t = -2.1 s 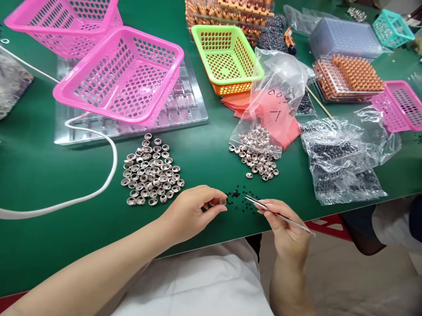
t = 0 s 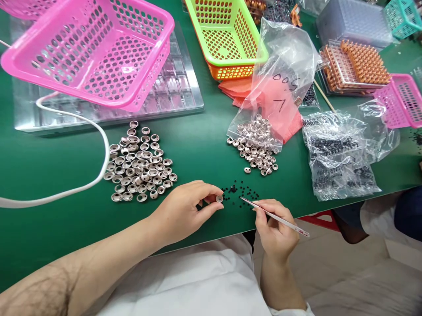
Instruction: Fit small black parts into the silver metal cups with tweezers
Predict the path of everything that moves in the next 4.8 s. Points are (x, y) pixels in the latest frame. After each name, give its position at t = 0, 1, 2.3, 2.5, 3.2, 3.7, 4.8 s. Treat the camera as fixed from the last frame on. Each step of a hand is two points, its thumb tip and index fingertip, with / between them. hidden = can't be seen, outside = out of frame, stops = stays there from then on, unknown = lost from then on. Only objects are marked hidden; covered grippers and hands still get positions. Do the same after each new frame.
metal tweezers: (274, 216) (261, 230) (254, 237) (255, 238) (264, 234) (250, 244) (244, 248)
silver metal cup: (219, 198) (221, 201) (220, 203) (220, 203) (222, 205) (228, 219) (227, 231)
left hand: (220, 202)/(222, 198) (219, 204)/(224, 202) (220, 205)/(222, 204) (220, 206)/(221, 205) (222, 208)/(223, 207) (229, 222)/(229, 219) (228, 233)/(229, 235)
right hand: (258, 210)/(262, 208) (242, 222)/(244, 219) (238, 224)/(232, 224) (238, 225)/(232, 225) (248, 225)/(247, 223) (240, 231)/(230, 225) (241, 244)/(225, 239)

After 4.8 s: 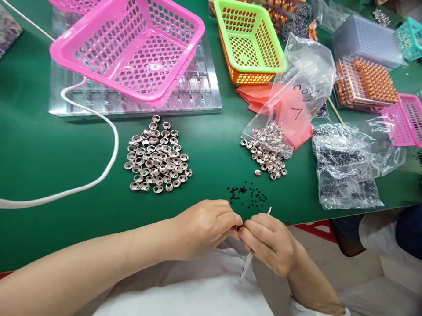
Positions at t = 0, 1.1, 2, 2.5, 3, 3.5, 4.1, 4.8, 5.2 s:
metal tweezers: (255, 246) (254, 246) (304, 239) (316, 229) (317, 221) (292, 216) (286, 219) (284, 218) (283, 220)
silver metal cup: (258, 173) (258, 173) (258, 173) (258, 173) (258, 171) (238, 195) (233, 192) stops
left hand: (241, 230)/(241, 232) (241, 231)/(240, 233) (218, 196)/(221, 194) (245, 178)/(247, 173) (256, 174)/(257, 172) (237, 197)/(237, 198) (232, 192)/(235, 193) (233, 193)/(235, 192) (233, 196)/(236, 192)
right hand: (251, 242)/(236, 236) (250, 243)/(235, 235) (280, 221)/(286, 223) (305, 223)/(297, 214) (326, 226)/(306, 212) (278, 211)/(276, 206) (273, 211)/(272, 208) (270, 209)/(270, 206) (269, 210)/(267, 208)

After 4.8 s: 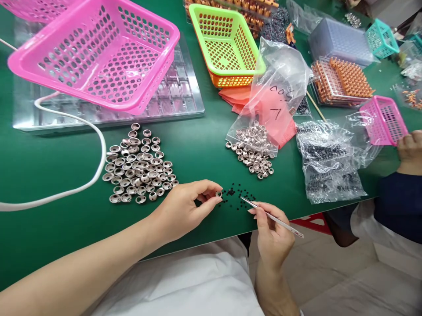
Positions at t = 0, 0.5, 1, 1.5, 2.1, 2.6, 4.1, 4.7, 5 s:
metal tweezers: (272, 217) (271, 219) (271, 225) (271, 233) (267, 234) (263, 240) (255, 246) (255, 247) (286, 255)
silver metal cup: (220, 194) (219, 195) (222, 201) (223, 205) (223, 208) (222, 208) (222, 203) (223, 203) (224, 207)
left hand: (219, 197)/(222, 195) (219, 199)/(223, 195) (223, 206)/(223, 204) (223, 210)/(225, 208) (225, 213)/(227, 208) (226, 211)/(220, 210) (220, 207)/(226, 201) (221, 207)/(226, 202) (224, 212)/(226, 208)

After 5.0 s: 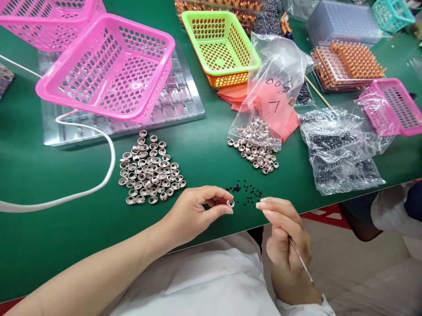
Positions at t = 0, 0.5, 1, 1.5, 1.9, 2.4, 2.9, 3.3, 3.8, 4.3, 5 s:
metal tweezers: (293, 244) (258, 239) (257, 247) (256, 249) (256, 248) (257, 247) (256, 245) (300, 240) (312, 203) (308, 198) (305, 198)
silver metal cup: (230, 203) (235, 216) (236, 224) (236, 226) (236, 225) (237, 224) (237, 223) (237, 219) (170, 173) hidden hidden
left hand: (231, 208)/(233, 203) (234, 219)/(238, 215) (236, 225)/(243, 223) (235, 225)/(245, 227) (234, 226)/(242, 225) (235, 225)/(242, 225) (235, 224)/(241, 224) (238, 224)/(238, 219) (173, 175)/(177, 170) (212, 160)/(207, 156) (244, 162)/(240, 159)
right hand: (277, 231)/(265, 217) (245, 228)/(236, 222) (249, 237)/(235, 231) (250, 240)/(236, 234) (248, 238)/(236, 234) (250, 239)/(236, 234) (245, 232)/(236, 230) (273, 222)/(273, 215) (325, 205)/(298, 189) (320, 198)/(298, 194) (291, 194)/(293, 191)

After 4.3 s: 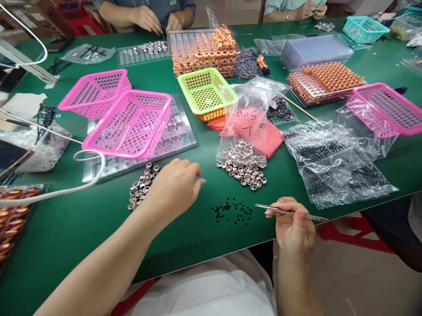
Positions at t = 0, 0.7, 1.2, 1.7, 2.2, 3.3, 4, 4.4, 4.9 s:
metal tweezers: (291, 212) (288, 212) (276, 218) (269, 224) (269, 223) (266, 228) (245, 240) (242, 242) (242, 246)
silver metal cup: hidden (232, 176) (212, 210) (211, 211) (212, 211) (211, 210) (211, 218) (211, 220) (214, 220)
left hand: (202, 182)/(198, 178) (232, 181)/(229, 179) (210, 215)/(214, 207) (212, 215)/(217, 207) (211, 215)/(216, 208) (210, 214)/(216, 206) (207, 222)/(220, 217) (207, 224)/(220, 219) (211, 223)/(223, 216)
right hand: (303, 211)/(282, 208) (275, 209)/(276, 206) (262, 216)/(264, 207) (254, 220)/(255, 214) (255, 219)/(258, 214) (251, 221)/(251, 218) (232, 236)/(227, 231) (229, 237)/(222, 231) (229, 237)/(221, 233)

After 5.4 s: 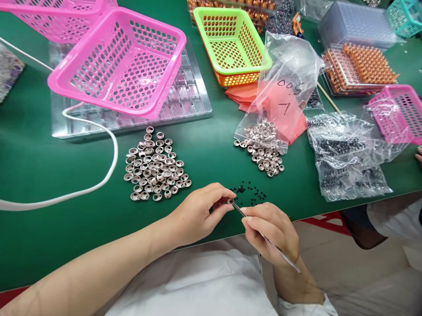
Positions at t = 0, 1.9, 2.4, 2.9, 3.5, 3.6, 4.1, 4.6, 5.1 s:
metal tweezers: (266, 237) (298, 212) (291, 170) (292, 197) (323, 123) (310, 118) (300, 122) (304, 123) (310, 124)
clear plastic bag of metal cups marked L 500: (280, 96) (280, 96) (280, 96) (280, 96) (285, 101) (280, 105) (277, 104) (280, 107) (286, 108)
right hand: (247, 223)/(244, 223) (304, 206)/(307, 181) (299, 161)/(283, 145) (300, 189)/(282, 181) (311, 122)/(307, 122) (291, 125)/(297, 120) (286, 123)/(287, 125) (292, 124)/(291, 123) (299, 125)/(299, 123)

